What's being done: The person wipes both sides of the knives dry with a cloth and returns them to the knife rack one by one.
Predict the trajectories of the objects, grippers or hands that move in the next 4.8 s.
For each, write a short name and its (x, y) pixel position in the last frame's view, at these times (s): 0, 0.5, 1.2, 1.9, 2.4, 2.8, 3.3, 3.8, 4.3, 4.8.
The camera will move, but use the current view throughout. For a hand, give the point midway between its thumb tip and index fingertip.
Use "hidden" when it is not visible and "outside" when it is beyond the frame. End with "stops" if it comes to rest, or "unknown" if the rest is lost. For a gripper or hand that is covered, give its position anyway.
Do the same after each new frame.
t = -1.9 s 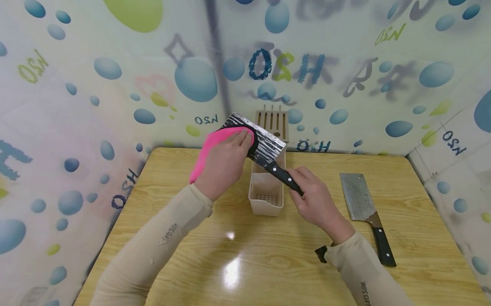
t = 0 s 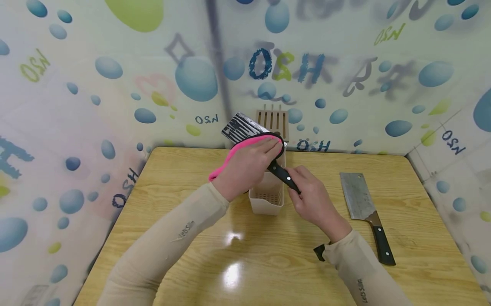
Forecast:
pink cloth with black trim: (243, 154) (240, 153) (242, 152) (231, 148) (228, 148) (224, 148) (223, 147) (225, 143) (231, 144) (240, 147)
left hand: (269, 152) (268, 149) (269, 150) (255, 143) (245, 136) (239, 136) (235, 133) (243, 140) (252, 146) (264, 151)

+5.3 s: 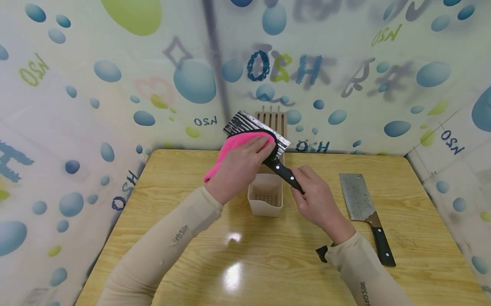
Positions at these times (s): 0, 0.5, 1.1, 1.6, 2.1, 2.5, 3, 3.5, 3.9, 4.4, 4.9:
pink cloth with black trim: (237, 149) (230, 145) (225, 145) (226, 145) (234, 148) (242, 152) (244, 154) (238, 153) (232, 150) (226, 148) (223, 148)
left hand: (260, 152) (253, 147) (240, 139) (241, 138) (257, 143) (270, 151) (273, 151) (265, 145) (255, 139) (241, 133) (237, 133)

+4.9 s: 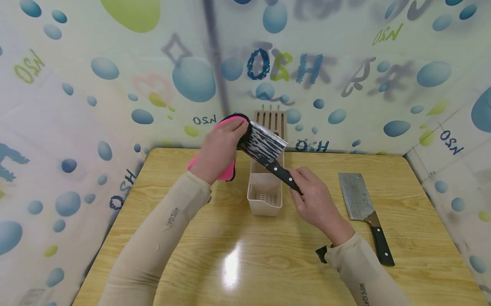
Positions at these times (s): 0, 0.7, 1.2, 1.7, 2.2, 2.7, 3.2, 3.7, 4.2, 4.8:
black cleaver with striped blade: (267, 155) (270, 151) (272, 149) (275, 151) (276, 151) (275, 150) (277, 150) (277, 155) (275, 153) (276, 149)
pink cloth with black trim: (222, 147) (231, 146) (239, 148) (247, 157) (252, 163) (240, 151) (236, 133) (239, 123) (244, 132) (250, 139)
left hand: (237, 132) (254, 142) (263, 150) (272, 161) (278, 169) (261, 152) (249, 136) (246, 125) (257, 132) (268, 141)
right hand: (284, 178) (285, 175) (284, 175) (284, 174) (284, 173) (287, 174) (292, 174) (294, 178) (289, 179) (290, 176)

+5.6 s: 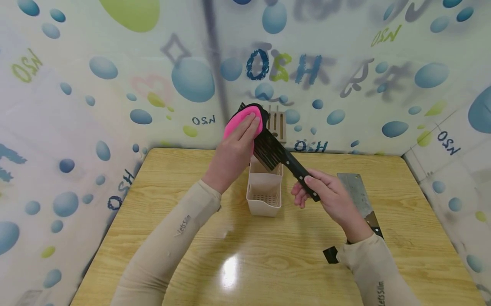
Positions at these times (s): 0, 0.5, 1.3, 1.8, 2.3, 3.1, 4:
black cleaver with striped blade: (278, 153) (283, 146) (282, 144) (285, 143) (282, 142) (283, 141) (283, 145)
pink cloth with black trim: (242, 130) (248, 138) (253, 149) (249, 145) (251, 146) (257, 156) (253, 155)
left hand: (252, 129) (261, 141) (270, 154) (261, 150) (267, 150) (281, 163) (273, 157)
right hand: (296, 179) (298, 175) (298, 172) (301, 171) (297, 171) (295, 168) (298, 171)

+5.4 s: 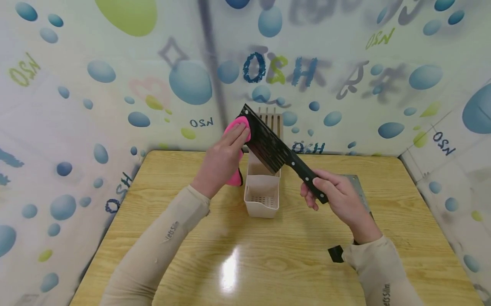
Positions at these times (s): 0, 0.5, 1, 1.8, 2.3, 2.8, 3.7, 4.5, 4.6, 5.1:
black cleaver with striped blade: (279, 154) (279, 155) (281, 153) (291, 145) (298, 145) (300, 143) (307, 138) (311, 133) (313, 133) (316, 132)
pink cloth with black trim: (236, 144) (228, 152) (221, 158) (210, 173) (206, 189) (207, 197) (207, 197) (203, 191) stops
left hand: (241, 139) (232, 136) (223, 137) (209, 148) (207, 165) (208, 175) (222, 168) (243, 169) stops
right hand: (303, 180) (304, 179) (304, 175) (314, 166) (319, 163) (322, 159) (329, 147) (334, 140) (335, 140) (338, 138)

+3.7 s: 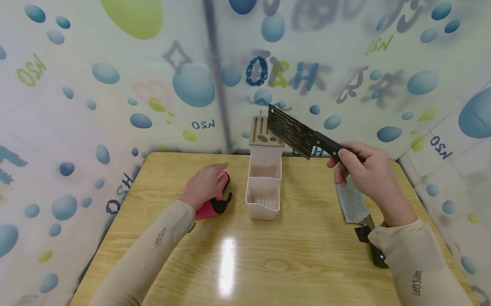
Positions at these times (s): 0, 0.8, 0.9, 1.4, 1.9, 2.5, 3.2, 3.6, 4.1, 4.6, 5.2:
black cleaver with striped blade: (309, 140) (313, 135) (315, 136) (317, 134) (317, 133) (311, 122) (303, 118) (299, 117) (294, 119) (290, 121) (286, 116)
left hand: (224, 169) (244, 171) stops
right hand: (331, 149) (335, 143) (336, 143) (340, 140) (340, 134) (335, 121) (325, 107) (314, 102) (305, 97) (303, 102) (294, 98)

